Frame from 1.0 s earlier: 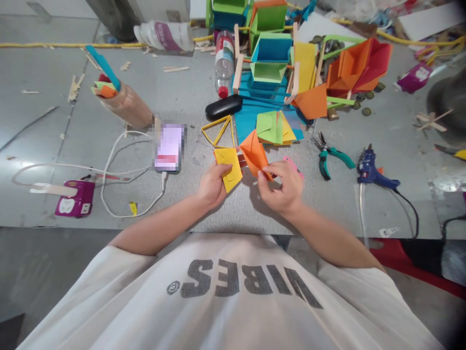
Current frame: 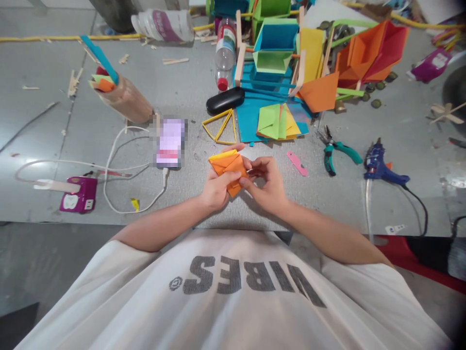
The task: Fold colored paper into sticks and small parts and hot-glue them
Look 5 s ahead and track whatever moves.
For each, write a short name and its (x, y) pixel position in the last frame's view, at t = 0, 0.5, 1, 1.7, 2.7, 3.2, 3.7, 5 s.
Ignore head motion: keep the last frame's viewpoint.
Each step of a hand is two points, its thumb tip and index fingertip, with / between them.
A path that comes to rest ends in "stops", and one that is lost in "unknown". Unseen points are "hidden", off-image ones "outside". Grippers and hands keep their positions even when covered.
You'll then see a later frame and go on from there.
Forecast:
yellow and orange folded paper stack: (223, 160) (242, 176) (242, 176) (247, 170) (244, 168) (245, 167) (238, 158) (238, 158)
orange folded paper piece: (232, 172) (252, 179) (254, 177) (256, 165) (260, 167) (260, 167) (251, 155) (242, 140)
blue hot glue gun: (379, 165) (379, 165) (379, 165) (379, 165) (379, 165) (378, 166) (404, 145) (279, 170)
left hand: (244, 172)/(242, 144) (231, 155)/(255, 149) (257, 178)/(252, 187) (254, 171)/(255, 177) (232, 151)/(258, 163) (237, 153)/(258, 163) (235, 152)/(252, 157) (226, 161)/(255, 158)
right hand: (240, 180)/(252, 169) (255, 172)/(254, 167) (251, 171)/(258, 165) (260, 160)/(264, 152) (343, 141)/(340, 138) (375, 180)/(387, 160) (371, 159)/(366, 151) (270, 183)/(271, 185)

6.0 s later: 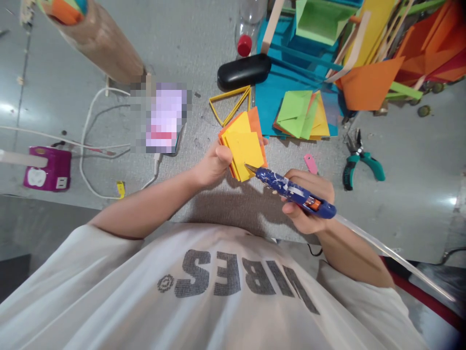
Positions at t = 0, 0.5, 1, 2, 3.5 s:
yellow and orange folded paper stack: (242, 148) (242, 147) (249, 157) (241, 148) (235, 143)
blue hot glue gun: (293, 192) (300, 192) (307, 189) (302, 190) (294, 199)
left hand: (214, 150)/(256, 148) (218, 151)/(257, 145) (229, 167)/(266, 155) (216, 155)/(261, 145) (203, 127)/(257, 141)
right hand: (281, 210)/(286, 204) (289, 217)/(276, 196) (295, 207)/(287, 198) (288, 207)/(290, 203) (285, 220)/(284, 211)

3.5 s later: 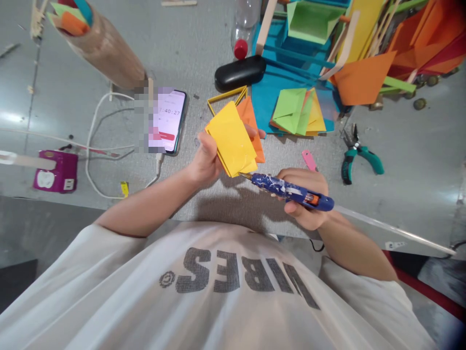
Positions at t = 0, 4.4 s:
yellow and orange folded paper stack: (232, 139) (248, 174)
orange folded paper piece: (251, 126) (266, 152)
blue hot glue gun: (291, 192) (307, 183)
left hand: (201, 123)/(254, 137) (233, 173)/(258, 175)
right hand: (282, 211)/(282, 204) (320, 216)/(293, 197)

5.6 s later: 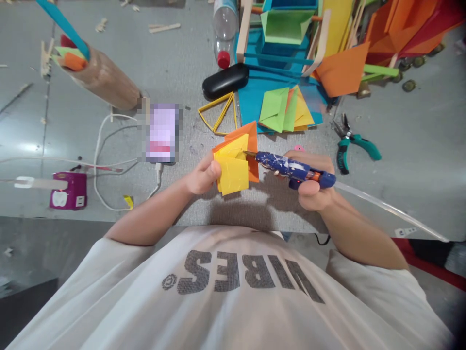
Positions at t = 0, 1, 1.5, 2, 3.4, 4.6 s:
yellow and orange folded paper stack: (232, 166) (229, 164) (236, 171) (225, 158) stops
orange folded paper piece: (250, 144) (254, 161) (260, 169) (251, 149) (269, 138) (261, 156)
blue hot glue gun: (293, 169) (437, 147) (409, 155) (414, 161) stops
left hand: (212, 163)/(241, 161) (203, 127)/(250, 157) (217, 137)/(259, 164) (198, 125)/(250, 149) (202, 126)/(252, 151) (237, 182)/(245, 144)
right hand: (304, 190)/(283, 185) (403, 148)/(422, 149) (412, 164)/(425, 157) (251, 162)/(265, 132) (260, 155)/(269, 149) (249, 179)/(272, 153)

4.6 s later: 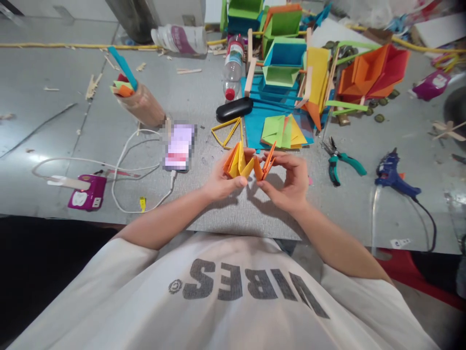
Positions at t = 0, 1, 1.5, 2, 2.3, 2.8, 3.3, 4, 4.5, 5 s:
yellow and orange folded paper stack: (238, 162) (242, 167) (244, 168) (253, 170) (258, 168) (268, 166) (269, 166) (261, 171) (246, 167) (249, 170)
orange folded paper piece: (265, 164) (255, 170) (255, 169) (258, 171) (266, 169) (278, 165) (280, 165) (274, 169) hidden hidden
right hand: (255, 184)/(274, 162) (246, 189)/(262, 168) (246, 188)/(259, 167) (244, 189)/(256, 170) (248, 187)/(264, 165) (256, 186)/(273, 163) (260, 185)/(277, 163) (262, 189)/(266, 167) (250, 176)/(252, 170) (253, 176)/(255, 171)

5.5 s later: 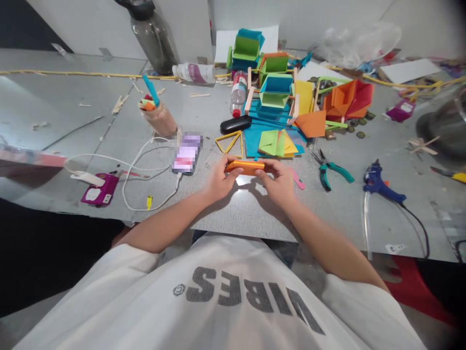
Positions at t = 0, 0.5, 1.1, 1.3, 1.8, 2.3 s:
yellow and orange folded paper stack: (245, 165) (248, 170) (248, 170) (250, 174) stops
left hand: (243, 168)/(238, 165) (244, 173)/(241, 171) (245, 174)/(242, 169) (247, 179)/(246, 174) (246, 179)/(245, 177) (248, 179)/(244, 181)
right hand: (254, 170)/(256, 163) (261, 170)/(260, 171) (260, 171)/(260, 169) (260, 173)/(259, 175) (254, 178)/(254, 178) (253, 180)/(252, 181)

